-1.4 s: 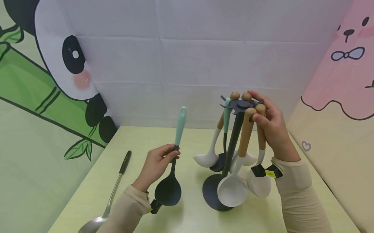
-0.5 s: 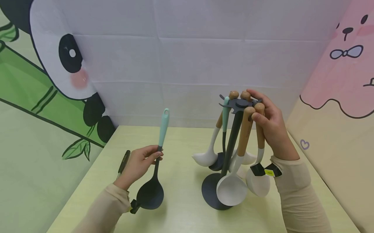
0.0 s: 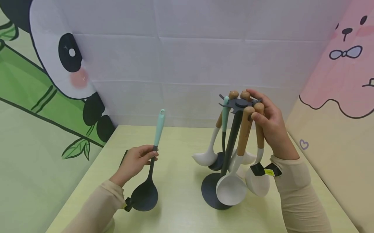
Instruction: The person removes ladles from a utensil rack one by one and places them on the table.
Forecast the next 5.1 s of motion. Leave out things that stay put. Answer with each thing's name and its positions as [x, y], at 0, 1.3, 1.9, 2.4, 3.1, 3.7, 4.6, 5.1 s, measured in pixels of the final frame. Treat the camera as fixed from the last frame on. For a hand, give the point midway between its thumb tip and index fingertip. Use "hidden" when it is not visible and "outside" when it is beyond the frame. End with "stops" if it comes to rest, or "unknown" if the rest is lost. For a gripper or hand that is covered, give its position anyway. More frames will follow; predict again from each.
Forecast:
dark ladle with mint handle: [151, 168] [147, 177] [144, 182] [140, 185] [135, 189] [131, 191] [131, 194] [129, 195]
left hand: [153, 152] [148, 160] [145, 165] [143, 167] [137, 170] [134, 174] [131, 178] [127, 180]

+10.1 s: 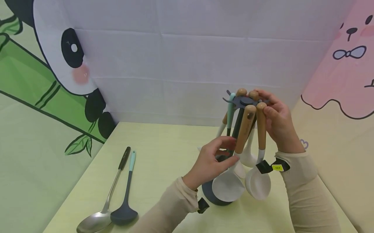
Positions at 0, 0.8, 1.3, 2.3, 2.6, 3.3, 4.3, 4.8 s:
white ladle with wooden handle: [236, 158] [232, 154] [231, 152] [231, 152] [230, 152] [228, 150] [225, 150] [222, 150]
left hand: [232, 149] [232, 144] [232, 143] [231, 141] [231, 142] [230, 141] [228, 142] [224, 143]

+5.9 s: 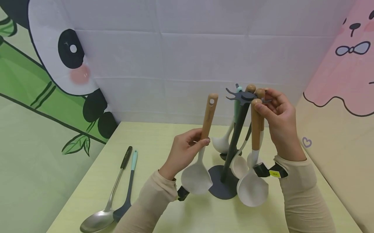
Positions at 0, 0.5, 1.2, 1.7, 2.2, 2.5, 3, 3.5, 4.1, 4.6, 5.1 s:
white ladle with wooden handle: [203, 148] [187, 150] [177, 151] [171, 152] [165, 154] [162, 155] [159, 160] [156, 164] [153, 169] [152, 174] [152, 175]
left hand: [204, 138] [189, 138] [178, 137] [171, 137] [165, 137] [162, 139] [159, 141] [156, 144] [154, 149] [153, 154] [153, 156]

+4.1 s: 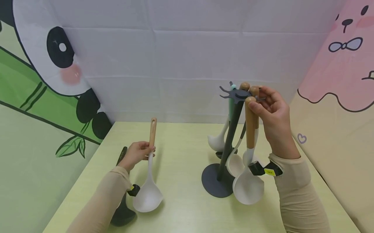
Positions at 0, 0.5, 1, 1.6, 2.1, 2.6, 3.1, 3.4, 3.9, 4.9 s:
white ladle with wooden handle: [150, 167] [149, 172] [149, 174] [150, 177] [151, 178] [151, 180] [151, 181] [150, 181] [146, 182] [146, 183]
left hand: [150, 147] [150, 152] [150, 155] [151, 157] [151, 159] [151, 162] [151, 163] [151, 165] [148, 167] [148, 167]

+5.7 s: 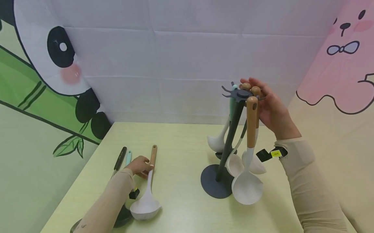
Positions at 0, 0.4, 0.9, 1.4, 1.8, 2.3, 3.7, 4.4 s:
white ladle with wooden handle: [250, 153] [250, 153] [250, 153] [250, 153] [250, 153] [233, 157] [228, 158] [226, 158]
left hand: [146, 165] [145, 156] [164, 134] [191, 131] [208, 136] [224, 142] [228, 152] [227, 152]
right hand: [248, 85] [251, 88] [248, 90] [248, 92] stops

